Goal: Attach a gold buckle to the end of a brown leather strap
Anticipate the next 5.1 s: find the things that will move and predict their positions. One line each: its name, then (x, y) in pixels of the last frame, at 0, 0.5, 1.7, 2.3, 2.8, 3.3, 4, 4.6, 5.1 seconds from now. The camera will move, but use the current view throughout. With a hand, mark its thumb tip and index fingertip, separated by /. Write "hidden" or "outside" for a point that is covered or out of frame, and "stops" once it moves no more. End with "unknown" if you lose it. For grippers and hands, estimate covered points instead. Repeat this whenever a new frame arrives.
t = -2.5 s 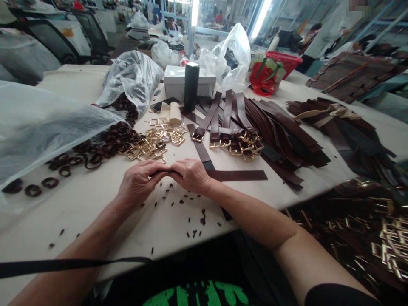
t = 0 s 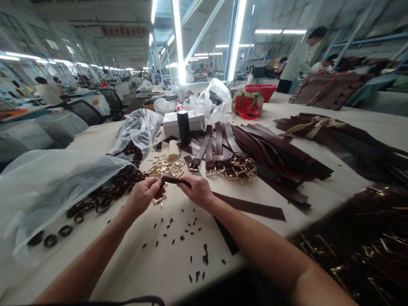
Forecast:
gold buckle: hidden hidden hidden hidden hidden hidden (143, 190) (160, 185) (174, 187)
dark leather keeper loop: (161, 180) (159, 186) (169, 191) hidden hidden hidden hidden hidden hidden
left hand: (165, 182)/(164, 187) (162, 188)/(160, 188) (167, 190)/(166, 190) (168, 190)/(168, 192) (116, 204)/(116, 204) (121, 195)/(122, 194) (144, 190)/(143, 192) (160, 185)/(155, 186) (172, 191)/(167, 185)
right hand: (177, 184)/(178, 184) (174, 189)/(175, 190) (173, 193)/(177, 194) (173, 196)/(173, 187) (178, 186)/(179, 187) (177, 189)/(177, 187) (176, 189)/(176, 188) (172, 192)/(172, 188) (173, 190)/(176, 186)

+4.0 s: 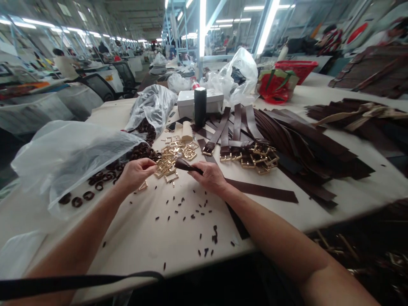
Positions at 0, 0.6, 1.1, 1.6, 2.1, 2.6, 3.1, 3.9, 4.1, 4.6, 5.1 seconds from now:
brown leather strap: (236, 185) (231, 182) (231, 183) (229, 185) (235, 186) (236, 190) (242, 195) stops
gold buckle: (157, 168) (175, 165) (189, 168) (186, 170) (188, 174) (188, 170) (184, 169) (184, 170) (185, 170) (187, 171) (188, 174)
left hand: (159, 168)/(157, 170) (176, 164)/(170, 165) (187, 172)/(182, 166) (189, 170)/(181, 167) (190, 173)/(184, 170) (189, 171)/(183, 172) (187, 171)/(183, 170) (186, 171)/(183, 172) (189, 174)/(185, 173) (187, 174)/(183, 169) (189, 176)/(189, 173)
right hand: (189, 171)/(189, 170) (186, 174)/(186, 169) (187, 172)/(189, 168) (188, 176)/(186, 169) (186, 178)/(190, 181) (186, 177)/(194, 180) (187, 175)/(193, 181) (188, 174)/(195, 181) stops

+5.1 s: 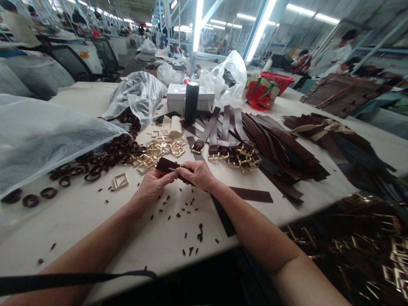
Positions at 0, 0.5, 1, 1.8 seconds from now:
brown leather strap: (229, 190) (229, 188) (215, 194) (238, 197)
left hand: (177, 172)/(177, 169) (171, 171)/(168, 171) (171, 173)/(169, 171) (176, 165)/(171, 168)
right hand: (175, 170)/(184, 178) (175, 174)/(182, 181) (176, 179)/(179, 185) (175, 174)/(177, 183)

